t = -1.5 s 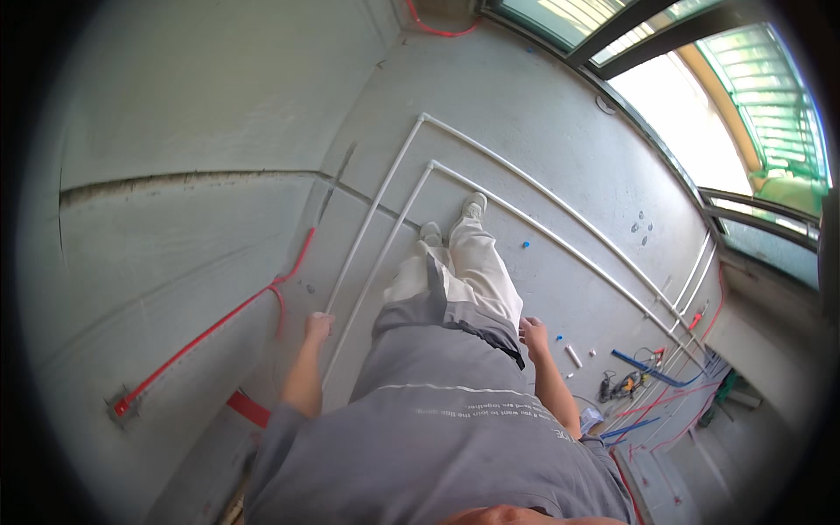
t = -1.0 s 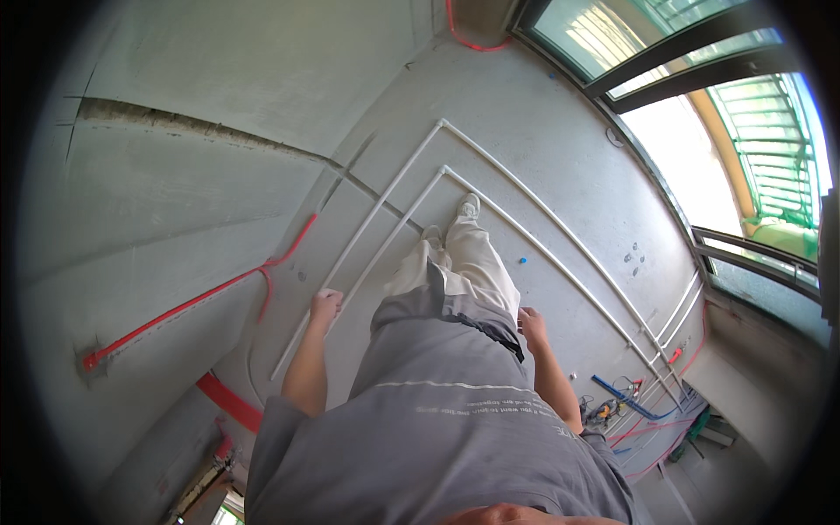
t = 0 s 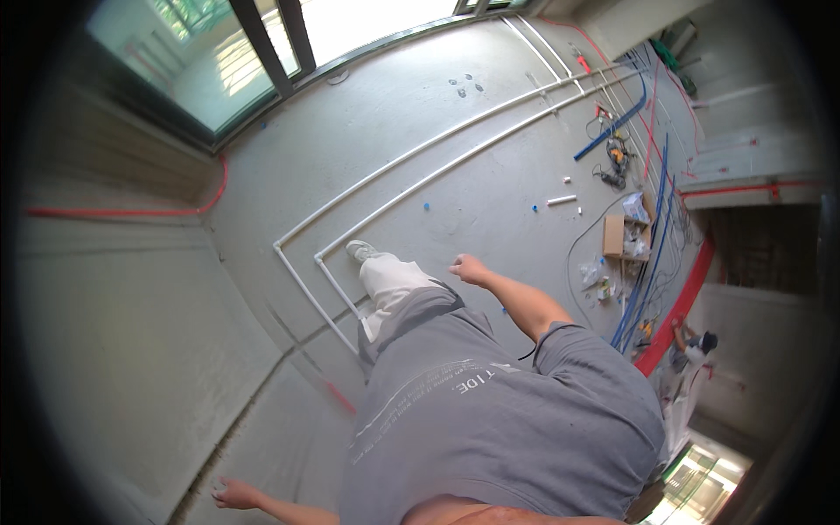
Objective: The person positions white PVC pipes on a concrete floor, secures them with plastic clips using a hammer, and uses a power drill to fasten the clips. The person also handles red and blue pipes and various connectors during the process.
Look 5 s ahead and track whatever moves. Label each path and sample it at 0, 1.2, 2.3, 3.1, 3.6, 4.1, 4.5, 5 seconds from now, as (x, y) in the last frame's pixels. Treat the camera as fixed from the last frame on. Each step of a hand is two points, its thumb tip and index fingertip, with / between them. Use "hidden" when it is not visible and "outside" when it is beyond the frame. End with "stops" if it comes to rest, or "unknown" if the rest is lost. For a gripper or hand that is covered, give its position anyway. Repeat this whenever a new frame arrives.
long white PVC pipe with elbow and red clips: (440, 136) (440, 136) (440, 136) (440, 136) (440, 136) (440, 136) (387, 169) (376, 180)
left hand: (218, 474)/(212, 484) (217, 295)/(216, 300) (187, 280)/(188, 282) (185, 214)/(184, 216) (195, 216)/(194, 216) (229, 221)/(228, 219) (239, 270)/(237, 268) (243, 259)/(245, 260)
right hand: (448, 269)/(454, 267) (386, 267)/(389, 272) (304, 359)/(306, 362) (255, 341)/(258, 341) (268, 350)/(268, 350) (256, 326)/(255, 325) (280, 251)/(280, 257) (291, 236)/(295, 241)

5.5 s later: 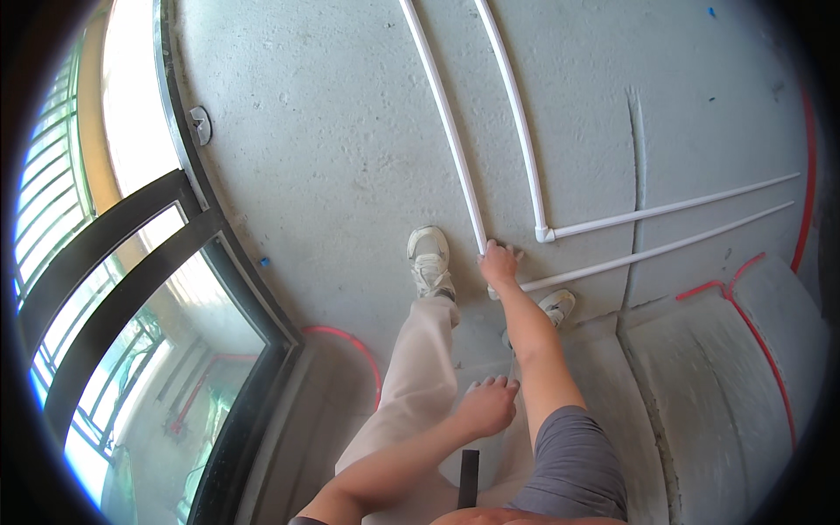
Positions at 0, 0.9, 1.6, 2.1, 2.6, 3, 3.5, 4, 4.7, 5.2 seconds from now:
long white PVC pipe with elbow and red clips: (430, 72) outside stops
left hand: (506, 405)/(509, 390) (495, 376)/(493, 366) (435, 455)/(426, 428) (327, 450)/(333, 446) (276, 388)/(281, 384) (252, 328)/(262, 329) outside unknown
right hand: (482, 258)/(489, 251) (499, 342)/(510, 332) (544, 463)/(546, 443) (600, 497)/(599, 488) (589, 476)/(587, 463) (624, 417)/(627, 404) unknown

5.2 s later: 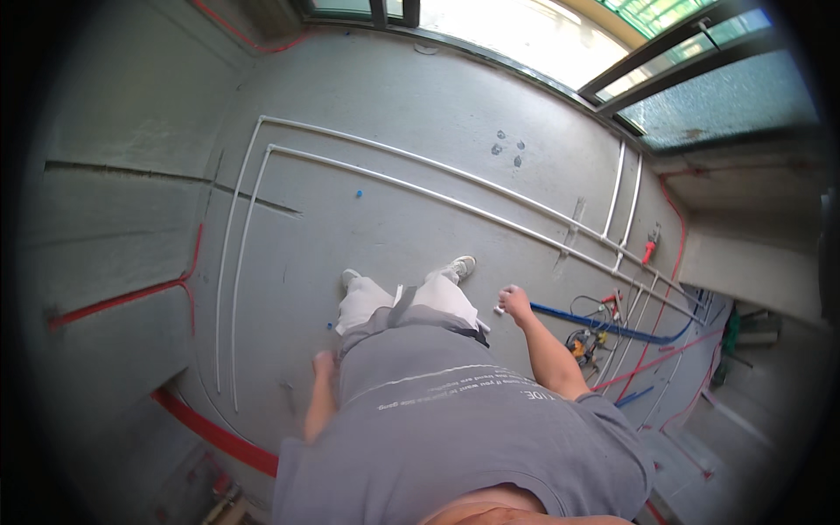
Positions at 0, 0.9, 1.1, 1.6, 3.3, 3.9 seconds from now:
long white PVC pipe with elbow and red clips: (462, 175) (462, 175) (462, 175) (462, 175) (358, 141) (458, 183)
left hand: (333, 359)/(331, 360) (232, 291)/(234, 292) (212, 282)/(215, 284) (186, 208)/(186, 210) (262, 134)/(259, 133) (254, 139)/(252, 131)
right hand: (500, 293)/(499, 294) (377, 301)/(381, 306) (339, 246)/(343, 250) (302, 239)/(304, 242) (228, 189)/(237, 189) (226, 187)/(235, 188)

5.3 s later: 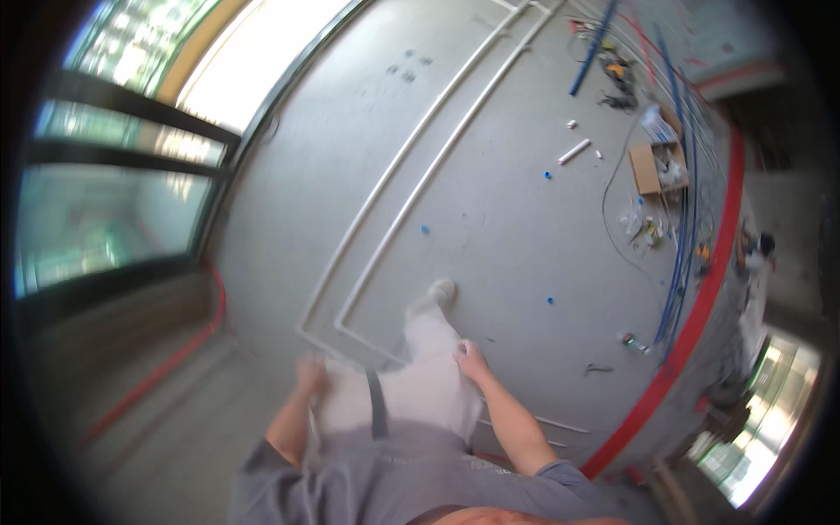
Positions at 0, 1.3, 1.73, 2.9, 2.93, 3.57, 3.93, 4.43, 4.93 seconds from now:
left hand: (328, 373)/(323, 365) (509, 96)/(506, 100) (518, 87)/(516, 91) outside outside outside outside outside outside
right hand: (460, 354)/(468, 346) (641, 228)/(634, 230) (663, 134)/(660, 136) (653, 67)/(649, 71) (654, 65)/(651, 69) (661, 41)/(658, 45) (662, 45)/(659, 49) (662, 60)/(662, 60) (652, 49)/(654, 49)

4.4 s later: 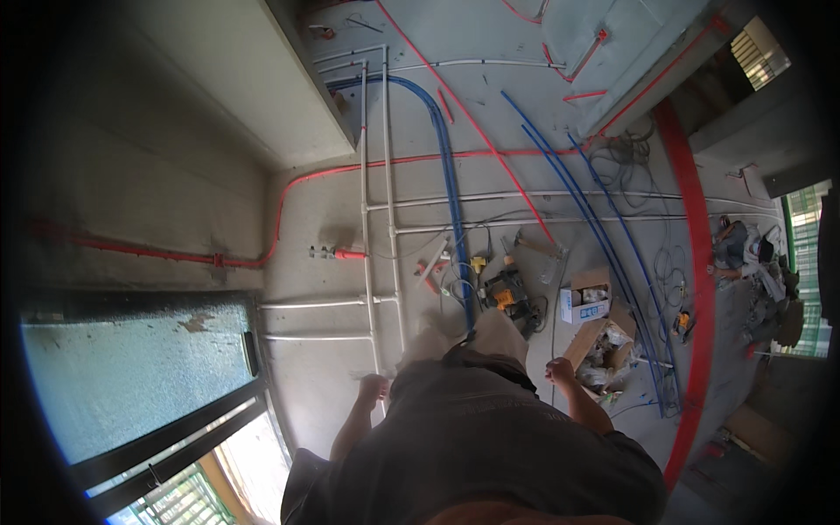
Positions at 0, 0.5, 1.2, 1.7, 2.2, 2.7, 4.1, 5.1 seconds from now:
hammer with wooden handle: (537, 245) (537, 245) (537, 245) (537, 245) (537, 245) (537, 245) (455, 196) (428, 95)
left hand: (386, 380)/(386, 381) (339, 303)/(339, 304) (395, 181)/(397, 185) (379, 81)/(380, 88) (516, 39)/(521, 42) (522, 70)/(524, 71) (460, 214)/(455, 225) (415, 129)/(414, 134)
right hand: (544, 364)/(544, 367) (529, 315)/(532, 316) (498, 62)/(497, 65) (477, 37)/(481, 40) (392, 18)/(394, 19) (383, 44)/(385, 44) (399, 113)/(393, 115) (341, 95)/(333, 87)

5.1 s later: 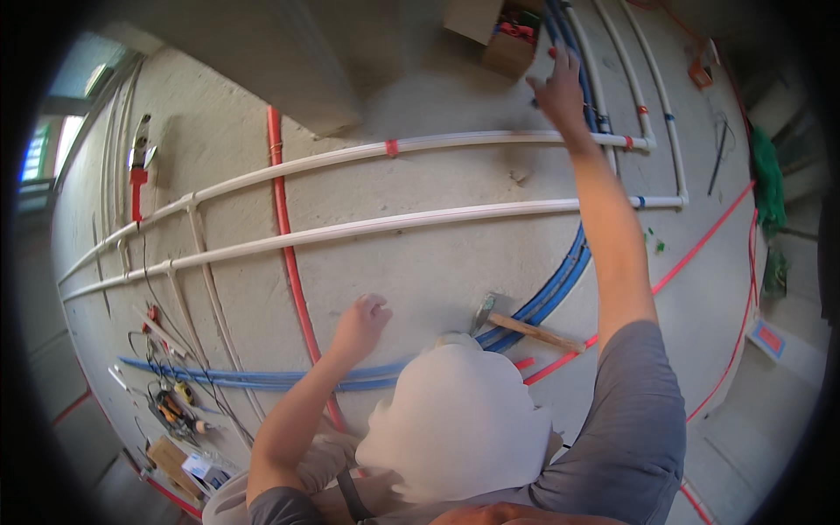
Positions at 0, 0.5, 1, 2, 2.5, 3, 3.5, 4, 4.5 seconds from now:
small cardboard box of coloured clips: (509, 35) (480, 69) (427, 209) (277, 339) stops
green plastic wall plugs: (659, 245) (659, 245) (659, 245) (659, 245) (659, 245) (659, 245) (659, 245) (572, 271) (435, 302)
few metal nails: (518, 176) (518, 176) (518, 176) (514, 174) (407, 256) stops
small blue pipe clip: hidden hidden hidden hidden hidden (266, 344) (364, 327) (358, 301) (353, 280)
left hand: (389, 313)/(383, 303) (386, 207)/(404, 207) (390, 242)/(400, 235) (199, 319)/(200, 319) (288, 346)/(288, 342) (265, 342)/(260, 342) (379, 326)/(376, 322) (423, 281)/(432, 288) (365, 282)/(365, 271)
right hand: (532, 71)/(554, 46) (491, 86)/(494, 83) (421, 292)/(426, 289) (518, 180)/(521, 177) (421, 259)/(424, 248) (646, 238)/(657, 230) (630, 228)/(632, 226) (650, 241)/(652, 236) (438, 312)/(431, 289)

